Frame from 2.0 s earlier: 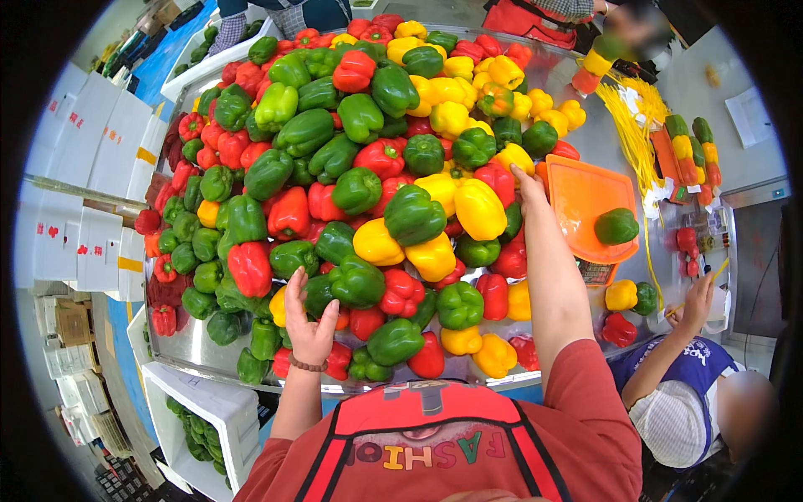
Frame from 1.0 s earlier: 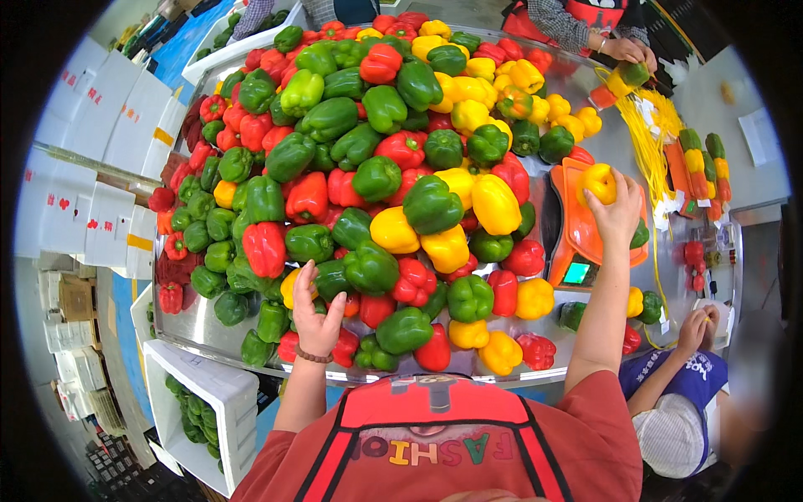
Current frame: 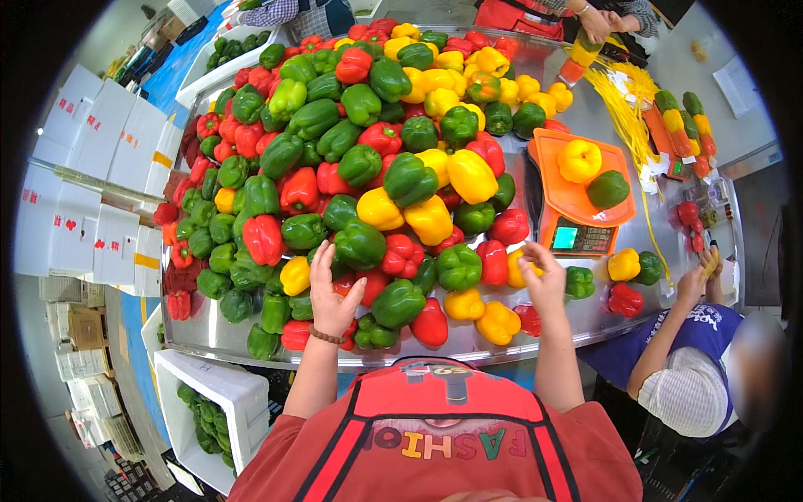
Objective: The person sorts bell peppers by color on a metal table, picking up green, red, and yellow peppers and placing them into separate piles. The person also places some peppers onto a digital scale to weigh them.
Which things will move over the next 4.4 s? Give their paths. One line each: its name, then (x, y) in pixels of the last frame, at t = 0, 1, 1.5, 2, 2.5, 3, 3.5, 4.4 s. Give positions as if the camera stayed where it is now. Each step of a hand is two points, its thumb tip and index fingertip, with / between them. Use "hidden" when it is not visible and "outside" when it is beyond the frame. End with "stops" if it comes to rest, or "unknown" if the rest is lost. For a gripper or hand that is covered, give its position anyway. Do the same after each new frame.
large green bell pepper: (410, 179) (410, 179) (402, 200) (362, 246) (365, 251) stops
glossy green bell pepper: (359, 245) (320, 232) (315, 234) (302, 230) stops
long yellow bell pepper: (472, 176) (453, 138) (450, 141) (450, 141) (450, 141) (450, 141) (437, 136) (483, 183)
round green bell pepper: (359, 164) (359, 164) (359, 164) (359, 164) (347, 181) (359, 181) stops
round red bell pepper: (487, 154) (487, 154) (487, 154) (487, 154) (487, 154) (487, 154) (487, 154) (576, 198)
left hand: (363, 281)/(332, 246) (340, 246)/(305, 218) (333, 245)/(295, 224) (369, 262)/(347, 233) (368, 261)/(350, 237) (368, 261)/(350, 237) (366, 262)/(348, 237) (361, 257)/(346, 233)
right hand: (518, 261)/(525, 245) (447, 171)/(455, 154) (400, 228)/(410, 174) (370, 261)/(362, 215) (353, 198)/(349, 158) (376, 158)/(390, 124) (420, 145)/(427, 117) (564, 212)/(593, 207)

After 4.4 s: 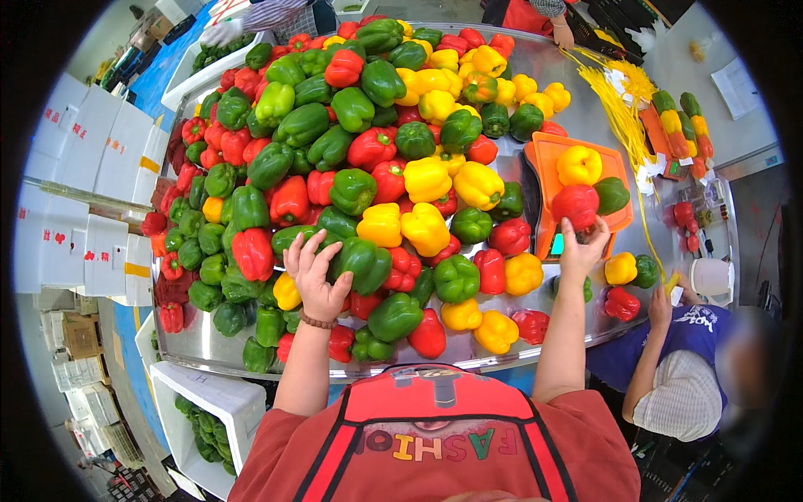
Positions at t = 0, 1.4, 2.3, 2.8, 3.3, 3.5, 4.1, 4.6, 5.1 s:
large green bell pepper: (361, 265) (352, 258) (352, 266) (400, 203) (406, 189) stops
long green bell pepper: (248, 208) (248, 208) (248, 208) (248, 208) (248, 208) (253, 198) (231, 203) (218, 212) (249, 242)
dark green bell pepper: (336, 223) (336, 223) (336, 223) (336, 223) (336, 223) (336, 223) (327, 235) (325, 234) (302, 210)
left hand: (355, 272)/(338, 245) (356, 284)/(335, 236) (327, 311)/(296, 289) (304, 306)/(276, 287) (270, 227)/(235, 211) (272, 208)/(237, 191) (252, 213)/(214, 199) (240, 221)/(204, 206) (266, 259)/(233, 226)
right hand: (563, 218)/(592, 213) (554, 293)/(581, 273) (364, 292)/(352, 245) (398, 229)/(411, 182) (407, 224)/(420, 182) (345, 273)/(333, 229) (330, 260)/(324, 212) (333, 257)/(331, 210) (342, 250)/(343, 208)

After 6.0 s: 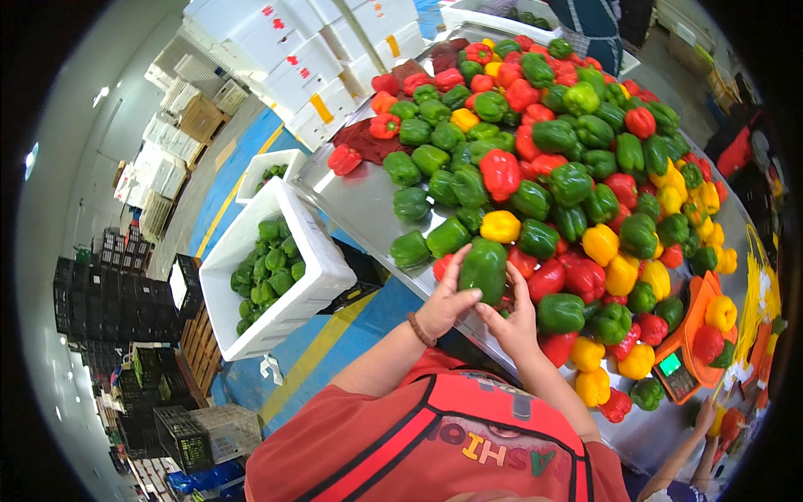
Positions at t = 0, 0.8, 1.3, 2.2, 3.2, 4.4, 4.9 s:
long green bell pepper: (483, 271) (226, 150) hidden hidden hidden hidden hidden
blocky red bell pepper: (545, 167) (545, 167) (545, 167) (545, 167) (550, 102) (712, 375) (722, 363)
left hand: (475, 290)/(470, 247) (242, 163)/(249, 173) (344, 149)/(346, 143) (526, 144)/(521, 132) (541, 111)/(532, 98) (583, 342)/(592, 325) (587, 350)/(596, 335)
right hand: (475, 308)/(505, 263) (391, 248)/(398, 229) (423, 262)/(434, 241) (523, 309)/(537, 292) (553, 332)/(560, 310) (708, 370)/(717, 383) (697, 345)/(721, 346)

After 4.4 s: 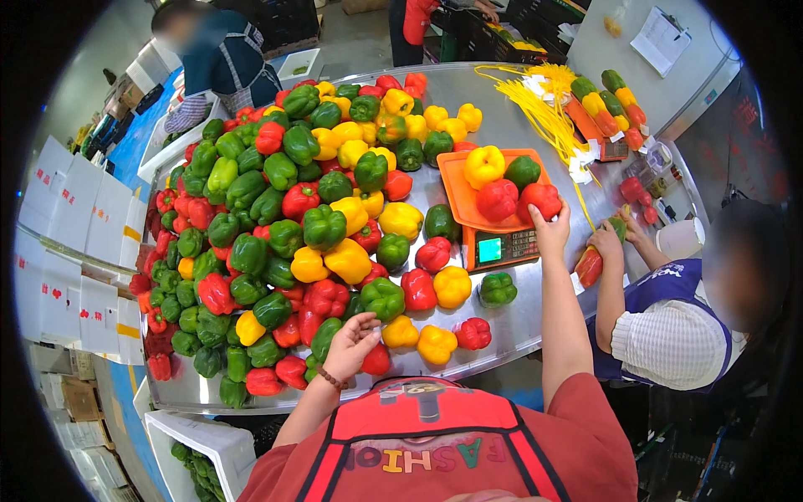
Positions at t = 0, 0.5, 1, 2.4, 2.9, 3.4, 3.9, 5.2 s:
blocky yellow bell pepper: (484, 166) (484, 166) (484, 166) (484, 166) (484, 166) (481, 167) (427, 204) (308, 297)
round red bell pepper: (497, 200) (494, 197) (459, 284) (519, 273) (514, 280) stops
left hand: (376, 335)/(374, 315) (380, 341)/(380, 320) (380, 340)/(382, 319) (376, 338)/(377, 315) (368, 330)/(366, 307) (353, 327)/(349, 304) (347, 333)/(328, 303) (319, 314)/(289, 284)
right hand: (531, 206)/(557, 196) (493, 208)/(516, 180) (456, 309)/(473, 272) (523, 279)/(537, 268) (537, 297)/(541, 294) (491, 177)/(512, 157) (438, 204)/(446, 187) (401, 232)/(404, 199)

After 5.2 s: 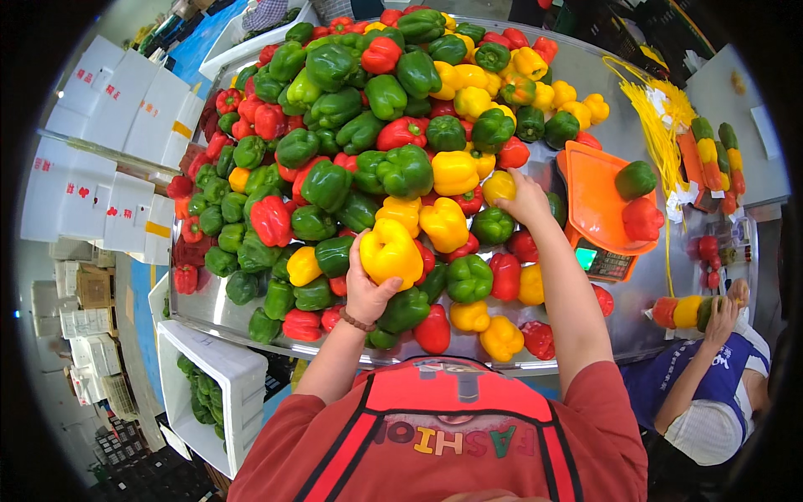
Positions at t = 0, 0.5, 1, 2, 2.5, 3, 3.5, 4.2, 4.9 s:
blocky yellow bell pepper: (390, 255) (403, 255) (412, 256) (341, 246) (379, 244) (371, 245) stops
long yellow bell pepper: (499, 187) (542, 182) (606, 199) (587, 181) (534, 177) stops
round red bell pepper: (602, 302) (602, 302) (602, 302) (602, 302) (602, 302) (602, 302) (602, 302) (602, 302) (567, 295)
golden yellow bell pepper: (532, 285) (532, 285) (532, 285) (532, 285) (532, 285) (535, 282) (543, 285) (611, 200) (611, 200)
left hand: (401, 279)/(368, 230) (423, 285)/(378, 233) (428, 288)/(383, 235) (367, 262)/(318, 236) (393, 266)/(356, 226) (337, 272)/(297, 246) (321, 271)/(297, 247) (388, 257)/(369, 227) (389, 256)/(368, 227)
right hand: (499, 203)/(511, 169) (531, 199)/(563, 160) (591, 205)/(630, 199) (574, 190)/(605, 163) (540, 237)/(553, 211) (534, 302)/(552, 262) (538, 303)/(564, 258) (609, 295)/(630, 288) (567, 296)/(578, 285)

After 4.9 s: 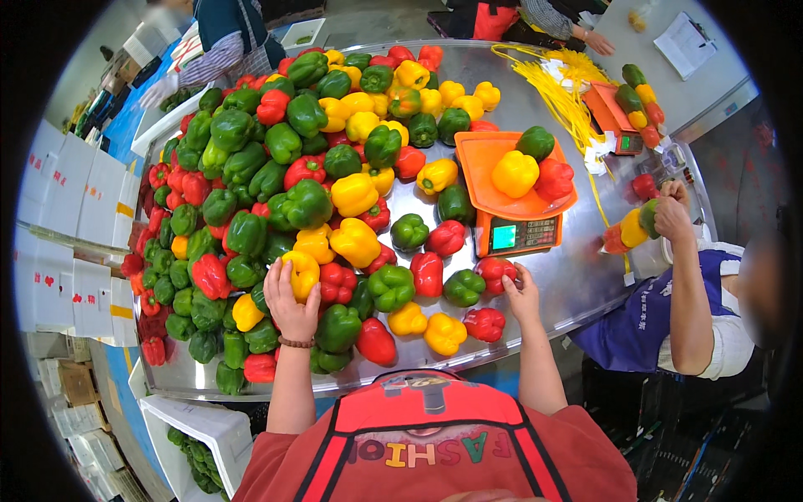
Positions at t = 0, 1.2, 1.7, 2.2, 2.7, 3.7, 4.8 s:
golden yellow bell pepper: (514, 173) (514, 173) (499, 163) (481, 155) stops
smooth dark green bell pepper: (306, 114) (306, 114) (306, 114) (305, 116) (354, 122) (330, 140) (320, 144)
plump green bell pepper: (232, 129) (232, 129) (232, 129) (232, 129) (232, 129) (232, 129) (276, 177)
left hand: (316, 285)/(288, 262) (318, 286)/(291, 264) (324, 289)/(295, 266) (329, 292)/(307, 273) (328, 290)/(305, 271) (248, 180)/(223, 172) (246, 147)/(226, 119)
right hand: (503, 278)/(514, 265) (534, 205)/(558, 188) (508, 184)/(506, 156) (336, 140)/(324, 103) (363, 129)/(362, 97) (341, 157)/(343, 124) (392, 237)/(385, 208)

